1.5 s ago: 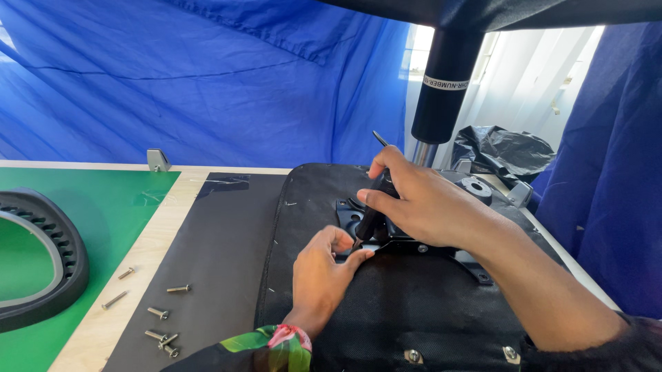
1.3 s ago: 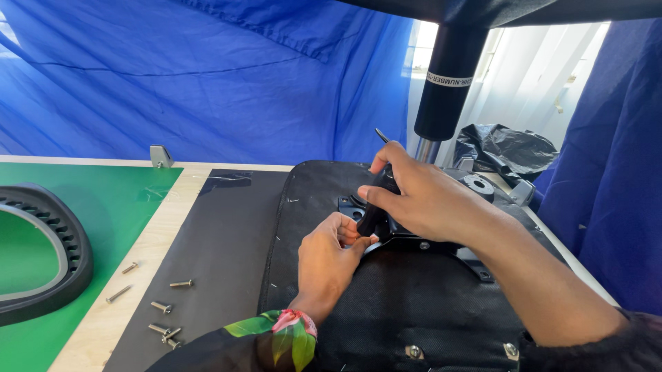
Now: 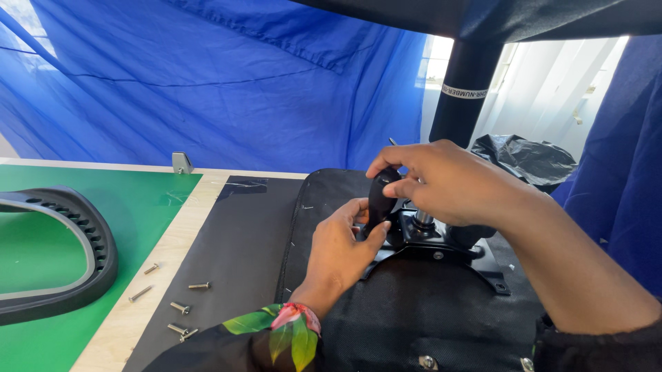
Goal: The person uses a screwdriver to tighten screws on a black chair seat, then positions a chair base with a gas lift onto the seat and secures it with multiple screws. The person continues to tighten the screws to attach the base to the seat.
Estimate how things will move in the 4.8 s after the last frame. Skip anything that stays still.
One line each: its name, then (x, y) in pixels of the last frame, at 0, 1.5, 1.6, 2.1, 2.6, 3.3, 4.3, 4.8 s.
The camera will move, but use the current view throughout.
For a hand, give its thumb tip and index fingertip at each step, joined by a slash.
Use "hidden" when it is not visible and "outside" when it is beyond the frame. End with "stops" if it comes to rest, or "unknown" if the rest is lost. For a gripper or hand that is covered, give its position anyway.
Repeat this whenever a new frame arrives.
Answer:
black-handled screwdriver: (378, 212) (382, 213) (383, 212) (386, 213) (388, 218) (390, 221) stops
left hand: (390, 224)/(372, 203) (397, 222)/(380, 192) (402, 223)/(379, 195) (401, 227)/(384, 206) (393, 247)/(376, 226) (362, 276)/(359, 268) (361, 276)/(358, 267) (362, 275)/(353, 264)
right hand: (388, 194)/(381, 181) (375, 195)/(406, 185) (376, 191)/(413, 185) (386, 198)/(396, 180) (398, 202)/(386, 188) (404, 202)/(399, 186) (386, 197)/(416, 200) (407, 199)/(402, 185)

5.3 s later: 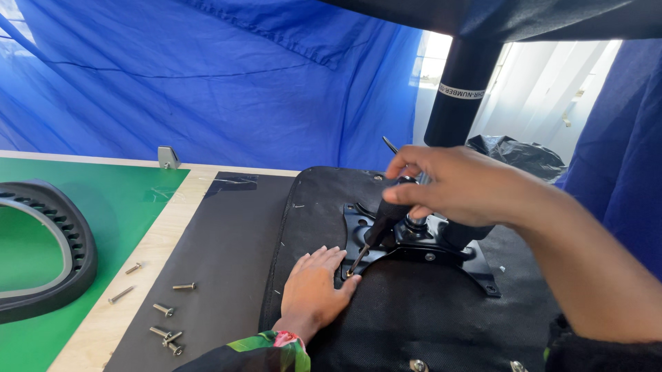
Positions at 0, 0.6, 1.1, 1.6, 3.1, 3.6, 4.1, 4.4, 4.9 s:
right hand: (383, 197)/(395, 189) (380, 185)/(424, 202) (395, 195)/(398, 188) (409, 207)/(401, 188) (393, 216)/(421, 200) (417, 222)/(409, 198) (398, 219)/(402, 201) (398, 202)/(426, 209) (401, 190)/(428, 197)

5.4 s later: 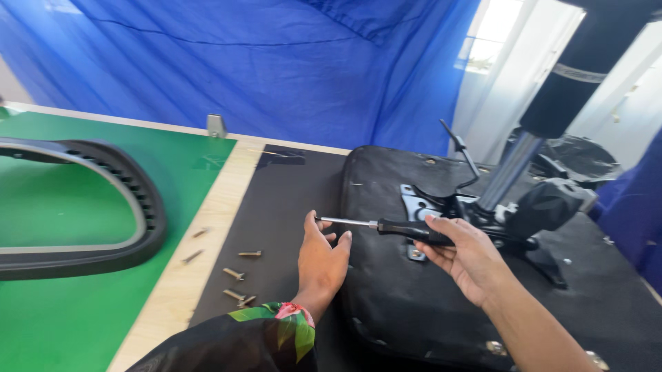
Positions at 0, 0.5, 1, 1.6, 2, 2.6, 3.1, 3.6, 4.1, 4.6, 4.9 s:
black-handled screwdriver: (393, 227) (343, 231) (319, 205) (302, 210) (316, 207) (455, 173) (445, 162) (425, 174) (414, 175) stops
silver screw: (250, 253) (250, 253) (250, 253) (246, 226) (268, 206) (370, 185) (395, 172) (394, 170) (399, 169) hidden hidden
left hand: (347, 234)/(309, 210) (292, 233)/(262, 210) (265, 257)/(256, 222) (263, 238)/(260, 232) (288, 216)/(279, 212) (373, 193)/(375, 192) (396, 182)/(398, 183) (400, 179)/(400, 182) (404, 178)/(403, 182) (401, 176)/(406, 176) (401, 176)/(406, 176)
right hand: (432, 216)/(435, 227) (373, 224)/(370, 238) (347, 202)/(343, 213) (327, 205)/(327, 217) (346, 212)/(348, 218) (463, 172)/(475, 165) (445, 169)/(467, 162) (425, 191)/(444, 176) (416, 193)/(431, 181) stops

